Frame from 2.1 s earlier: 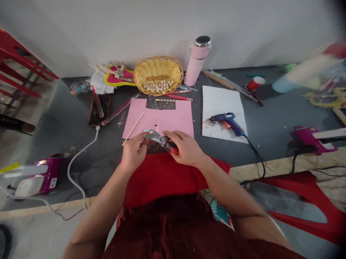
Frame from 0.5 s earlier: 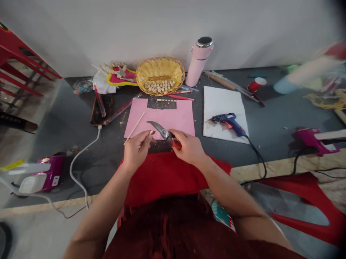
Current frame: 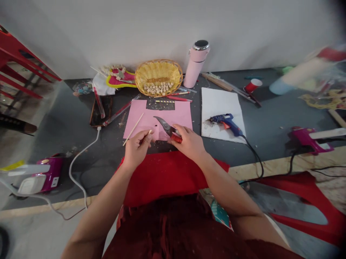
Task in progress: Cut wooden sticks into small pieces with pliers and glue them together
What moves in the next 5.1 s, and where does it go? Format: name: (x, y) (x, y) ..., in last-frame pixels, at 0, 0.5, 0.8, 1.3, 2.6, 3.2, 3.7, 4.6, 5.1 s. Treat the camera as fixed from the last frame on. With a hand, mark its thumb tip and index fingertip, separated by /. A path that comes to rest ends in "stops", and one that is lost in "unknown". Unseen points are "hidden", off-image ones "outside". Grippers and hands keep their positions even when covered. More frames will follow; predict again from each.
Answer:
red-handled cutting pliers: (170, 130) (169, 133) (170, 134) (187, 142) stops
small wooden stick piece: (150, 132) (148, 131) (146, 131) (143, 130) (136, 115) (148, 116) (141, 117) (149, 116) (149, 117)
left hand: (151, 136)/(154, 132) (150, 134)/(151, 127) (149, 134)/(150, 127) (146, 132)/(147, 127) (141, 115)/(140, 110) (152, 118)/(150, 112) (146, 119)/(145, 112) (152, 119)/(153, 112) (153, 120)/(153, 114)
right hand: (171, 141)/(173, 126) (169, 143)/(172, 129) (171, 126)/(165, 122) (148, 104)/(148, 105) (161, 130)/(158, 130) (159, 130)/(155, 130) (159, 131)/(154, 131) (162, 128)/(159, 127) (164, 128)/(161, 127)

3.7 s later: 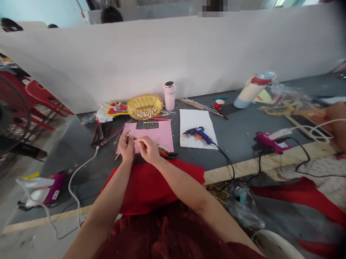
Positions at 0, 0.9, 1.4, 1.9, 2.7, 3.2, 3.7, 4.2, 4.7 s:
small wooden stick piece: (128, 135) (135, 134) (135, 135) (129, 127) (131, 131) (134, 134) (140, 138) (141, 138) (137, 137)
small wooden stick piece: (138, 140) (142, 140) (142, 139) (138, 130) (136, 136) (141, 135) (144, 136) (142, 138) hidden
left hand: (132, 136)/(131, 131) (137, 135)/(138, 131) (138, 137)/(138, 132) (131, 126)/(131, 124) (134, 131)/(134, 128) (137, 135)/(136, 132) (140, 139)/(141, 139) (141, 140)/(143, 141) (138, 138)/(140, 139)
right hand: (140, 143)/(137, 144) (142, 141)/(141, 141) (144, 141)/(142, 141) (140, 131)/(139, 130) (139, 138)/(137, 137) (142, 135)/(141, 134) (145, 137)/(144, 137) (143, 138)/(142, 139) (155, 137)/(153, 137)

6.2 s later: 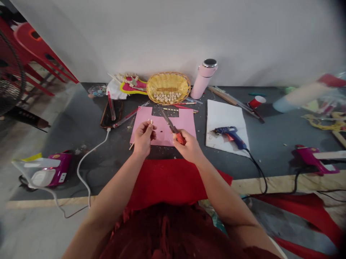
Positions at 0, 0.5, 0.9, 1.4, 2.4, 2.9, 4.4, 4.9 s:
red-handled cutting pliers: (175, 130) (170, 133) (168, 134) (168, 135) (171, 138) stops
left hand: (153, 124)/(152, 124) (154, 123)/(154, 125) (155, 125)/(155, 127) (153, 126)/(155, 128) (157, 128)/(159, 131) (155, 130)/(158, 134) (155, 129)/(157, 131) (151, 132)/(156, 135)
right hand: (174, 140)/(172, 136) (177, 143)/(172, 139) (176, 144)/(171, 140) (175, 147)/(171, 143) (177, 149)/(171, 136) stops

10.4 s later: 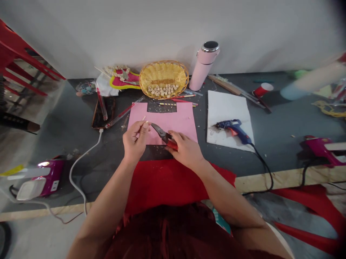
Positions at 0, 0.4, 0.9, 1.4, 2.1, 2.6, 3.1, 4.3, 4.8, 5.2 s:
red-handled cutting pliers: (165, 137) (162, 142) (167, 149) stops
small wooden stick piece: (147, 122) (146, 123) (145, 122) (156, 130) (161, 134) (161, 135) (161, 135) stops
left hand: (147, 125)/(151, 125) (147, 125)/(151, 124) (146, 125)/(149, 120) (157, 131)/(159, 132) (162, 136)/(164, 139) stops
right hand: (168, 147)/(169, 133) (170, 144)/(168, 139) (189, 116)/(189, 116) (164, 130)/(165, 132) (164, 134)/(164, 135) (163, 137)/(161, 134) (164, 137)/(161, 133) (166, 131)/(168, 137) stops

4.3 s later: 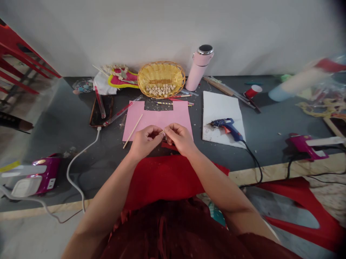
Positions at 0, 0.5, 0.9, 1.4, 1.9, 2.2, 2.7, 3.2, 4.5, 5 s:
red-handled cutting pliers: (167, 145) (167, 145) (167, 145) (167, 145) (167, 145) (167, 145) (167, 145) (167, 145) (170, 128) (161, 131)
small wooden stick piece: (163, 132) (162, 133) (162, 132) (161, 133) (160, 131) (160, 131) (152, 126) (151, 124) (143, 118) (144, 119)
left hand: (164, 135)/(163, 133) (162, 134)/(162, 134) (162, 134)/(163, 135) (161, 133)/(162, 135) (160, 133)/(162, 136) (160, 133)/(162, 136) (154, 128)/(157, 131) (152, 126)/(153, 128) (144, 119)/(145, 120) (144, 121)/(146, 121)
right hand: (165, 128)/(166, 134) (164, 128)/(166, 134) (164, 128)/(166, 134) (164, 128)/(164, 134) (163, 128)/(163, 134) (162, 129)/(164, 134) (167, 119)/(169, 123) (174, 118)/(170, 119) (170, 138)/(164, 131) (170, 140)/(165, 137)

